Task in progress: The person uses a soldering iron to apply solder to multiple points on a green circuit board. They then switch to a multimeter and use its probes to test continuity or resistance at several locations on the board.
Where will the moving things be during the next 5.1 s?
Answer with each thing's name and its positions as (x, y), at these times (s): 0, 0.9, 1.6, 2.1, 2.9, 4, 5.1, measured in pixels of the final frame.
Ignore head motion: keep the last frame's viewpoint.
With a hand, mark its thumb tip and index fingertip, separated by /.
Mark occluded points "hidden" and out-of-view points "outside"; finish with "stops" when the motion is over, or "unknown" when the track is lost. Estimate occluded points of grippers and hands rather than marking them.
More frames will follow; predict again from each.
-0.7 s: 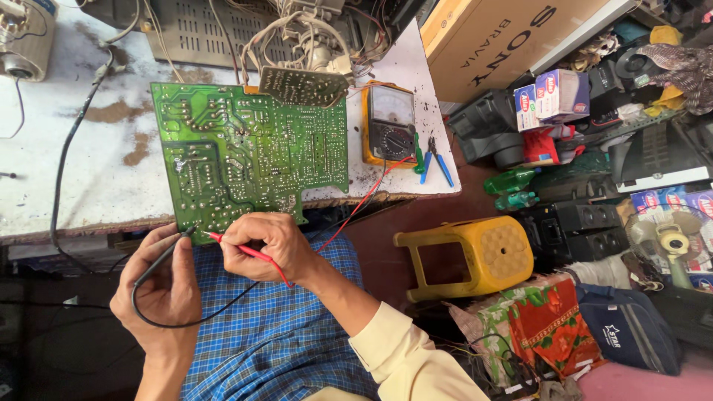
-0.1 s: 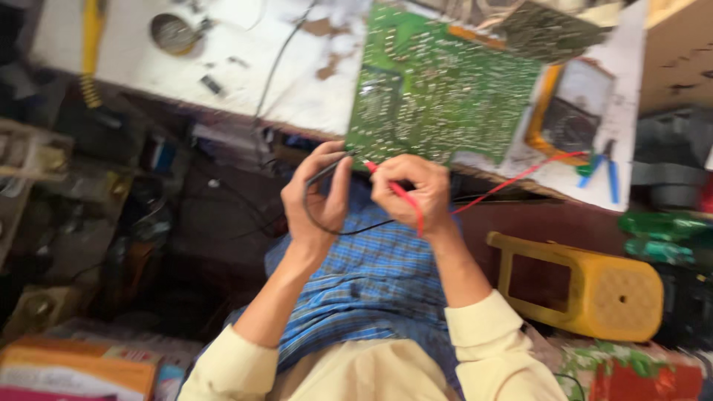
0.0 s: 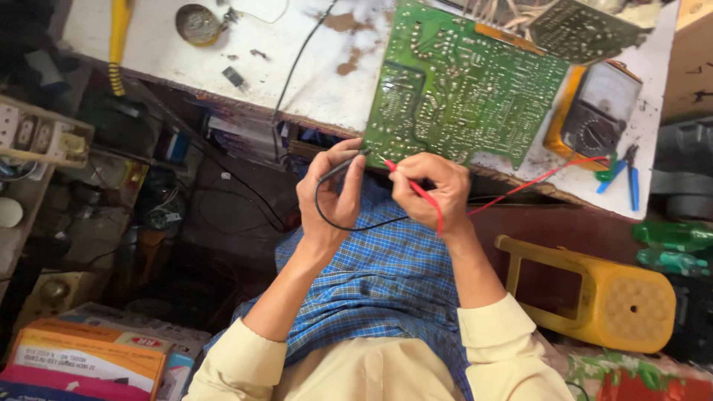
left hand: (361, 161)/(356, 155) (354, 165)/(349, 165) (353, 168)/(349, 164) (357, 167)/(349, 172) (357, 167)/(353, 165) (356, 166)/(354, 161) (357, 158)/(357, 147)

